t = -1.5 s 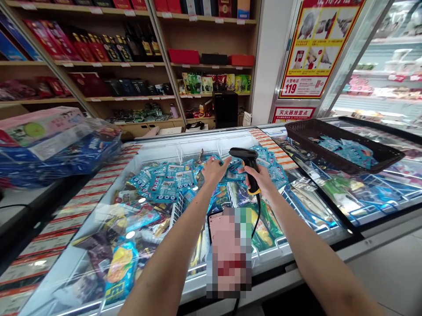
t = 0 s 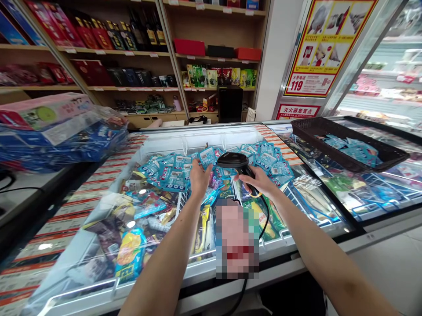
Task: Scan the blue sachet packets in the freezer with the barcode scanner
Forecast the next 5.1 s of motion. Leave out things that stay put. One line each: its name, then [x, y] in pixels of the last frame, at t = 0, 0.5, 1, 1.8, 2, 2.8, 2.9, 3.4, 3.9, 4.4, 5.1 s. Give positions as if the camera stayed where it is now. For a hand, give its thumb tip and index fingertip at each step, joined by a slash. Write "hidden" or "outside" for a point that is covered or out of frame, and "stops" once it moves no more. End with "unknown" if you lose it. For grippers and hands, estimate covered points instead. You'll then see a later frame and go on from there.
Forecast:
black and yellow barcode scanner: [241, 169] [238, 168] [236, 164] [236, 167] [236, 168] [244, 165] [244, 164] [244, 164] [253, 157] [252, 157] [241, 163]
blue sachet packet: [207, 158] [207, 158] [208, 158] [208, 158] [209, 158] [191, 167] [194, 168] [194, 168] [194, 168] [194, 168] hidden
blue sachet packet: hidden hidden hidden hidden hidden hidden hidden hidden [235, 159] [234, 159] [203, 163]
left hand: [212, 165]/[204, 161] [212, 166]/[204, 161] [212, 165]/[204, 161] [213, 165]/[205, 161] [213, 165]/[205, 161] [196, 173]/[190, 161] [205, 174]/[204, 163] [224, 170]/[220, 161] [232, 163]/[228, 158] [239, 160]/[231, 152] [210, 170]/[204, 167]
right hand: [240, 177]/[238, 176] [237, 178]/[236, 177] [234, 170]/[233, 171] [235, 174]/[233, 176] [236, 175]/[233, 175] [243, 170]/[239, 175] [243, 170]/[239, 175] [243, 169]/[239, 174] [252, 160]/[247, 159] [250, 160]/[246, 163] [240, 170]/[238, 172]

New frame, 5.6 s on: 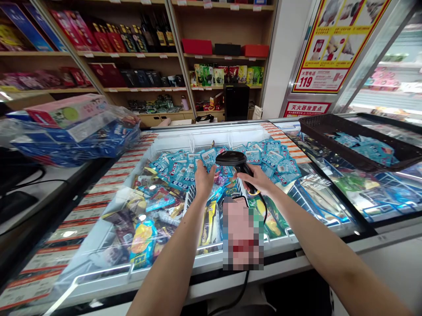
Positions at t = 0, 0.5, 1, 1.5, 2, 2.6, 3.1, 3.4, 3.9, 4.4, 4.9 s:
black and yellow barcode scanner: [239, 166] [239, 166] [249, 159] [255, 155] [258, 154] [261, 153] [255, 156] [251, 157] [246, 161] [245, 162] [244, 164]
blue sachet packet: [209, 159] [209, 159] [204, 155] [198, 162] hidden hidden hidden hidden hidden hidden hidden
blue sachet packet: hidden hidden hidden hidden hidden [244, 157] [222, 149] [219, 154] [217, 153] stops
left hand: [215, 166]/[209, 162] [215, 166]/[209, 163] [208, 162]/[201, 156] [215, 170]/[214, 162] [220, 167]/[222, 161] [250, 158]/[240, 158] [223, 159]/[219, 157] [219, 163]/[214, 162] stops
right hand: [238, 176]/[238, 175] [239, 176]/[237, 175] [248, 166]/[244, 166] [253, 160]/[250, 162] [256, 157]/[252, 159] [260, 154]/[256, 157] [253, 159]/[251, 159] [249, 163]/[248, 165] [245, 168]/[243, 170] [244, 170]/[241, 172] [243, 172]/[239, 171]

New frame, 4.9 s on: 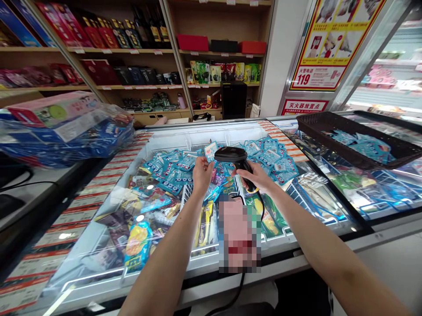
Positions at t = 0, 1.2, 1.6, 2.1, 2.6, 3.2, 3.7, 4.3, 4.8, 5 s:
black and yellow barcode scanner: [239, 163] [238, 163] [237, 161] [236, 162] [240, 160] [250, 155] [253, 154] [253, 153] stops
blue sachet packet: [211, 152] [212, 151] [209, 150] [209, 150] [207, 150] [194, 160] hidden hidden hidden hidden
left hand: [215, 163]/[209, 162] [215, 163]/[209, 161] [214, 162]/[207, 160] [213, 162]/[207, 160] [210, 161]/[204, 156] [211, 168]/[211, 159] [196, 169]/[202, 165] [205, 167]/[208, 162] [229, 166]/[227, 156] [242, 169]/[236, 156]
right hand: [238, 172]/[235, 170] [234, 174]/[234, 172] [234, 172]/[235, 172] [233, 174]/[235, 173] [237, 169]/[238, 171] [248, 158]/[247, 162] [249, 158]/[249, 160] [250, 157]/[250, 159] [252, 155]/[251, 157] [254, 154]/[252, 156]

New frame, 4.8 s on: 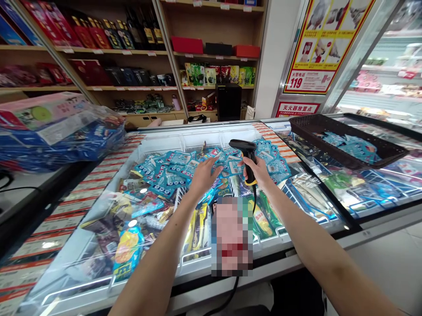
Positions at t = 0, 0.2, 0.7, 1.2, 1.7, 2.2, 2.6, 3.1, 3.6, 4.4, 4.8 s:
black and yellow barcode scanner: [247, 155] [249, 155] [249, 155] [245, 157] [233, 163] [232, 167] [233, 164] [237, 160] [246, 157] [244, 157] [240, 156]
blue sachet packet: [232, 165] [232, 165] [229, 164] [198, 159] [190, 158] [191, 159] [189, 156] [165, 161] [171, 162] stops
left hand: [223, 168]/[220, 159] [235, 171]/[230, 158] [224, 167]/[220, 164] [200, 165]/[190, 161] [195, 163]/[188, 162] [196, 163]/[188, 162] [192, 160]/[183, 158] [173, 167]/[159, 157] [201, 167]/[199, 157] [204, 171]/[207, 164] [206, 172]/[209, 165]
right hand: [244, 157]/[243, 160] [247, 156]/[245, 159] [247, 156]/[246, 160] [242, 160]/[241, 163] [233, 172]/[233, 174] [231, 175]/[231, 176] [232, 171]/[233, 174] [235, 167]/[236, 170] [243, 160]/[242, 163] [241, 159]/[241, 163] [237, 160]/[237, 163]

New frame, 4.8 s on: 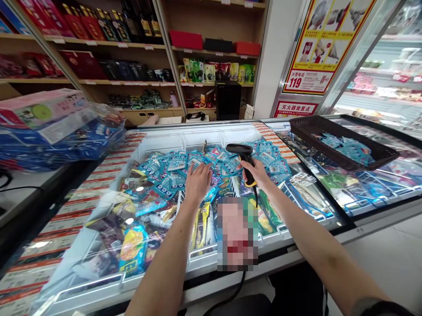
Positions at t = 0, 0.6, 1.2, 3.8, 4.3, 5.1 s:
black and yellow barcode scanner: [245, 158] [235, 155] [238, 155] [231, 171] stops
blue sachet packet: hidden [222, 161] [217, 159] hidden [206, 162] [209, 161]
left hand: [211, 173]/[213, 165] [219, 165]/[218, 157] [219, 162]/[210, 156] unknown
right hand: [242, 162]/[242, 165] [236, 159]/[233, 163] [237, 159]/[234, 159] [228, 181]/[231, 183] stops

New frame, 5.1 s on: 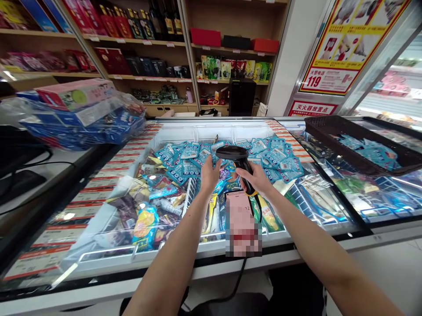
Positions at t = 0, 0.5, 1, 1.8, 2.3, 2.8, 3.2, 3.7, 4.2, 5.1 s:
black and yellow barcode scanner: [240, 162] [242, 161] [247, 158] [253, 157] [250, 159] [250, 159] [246, 162] [244, 163] [243, 162] [250, 158]
blue sachet packet: [220, 151] [218, 151] [212, 149] [206, 155] hidden hidden hidden hidden hidden hidden
blue sachet packet: hidden hidden hidden [224, 158] [218, 158] [213, 154] [210, 153] stops
left hand: [221, 160]/[218, 159] [223, 160]/[221, 158] [218, 156]/[214, 155] [230, 165]/[231, 161] [227, 164]/[221, 151] [212, 155]/[202, 150] [208, 155]/[204, 157] [208, 154]/[203, 153] [209, 154]/[205, 155] [218, 159]/[204, 143]
right hand: [237, 170]/[238, 173] [240, 168]/[240, 171] [243, 164]/[245, 168] [249, 160]/[251, 164] [246, 162]/[249, 166] [246, 163]/[247, 166] [242, 168]/[244, 170] [242, 171]/[244, 173] [242, 171]/[243, 172] [246, 163]/[248, 167]

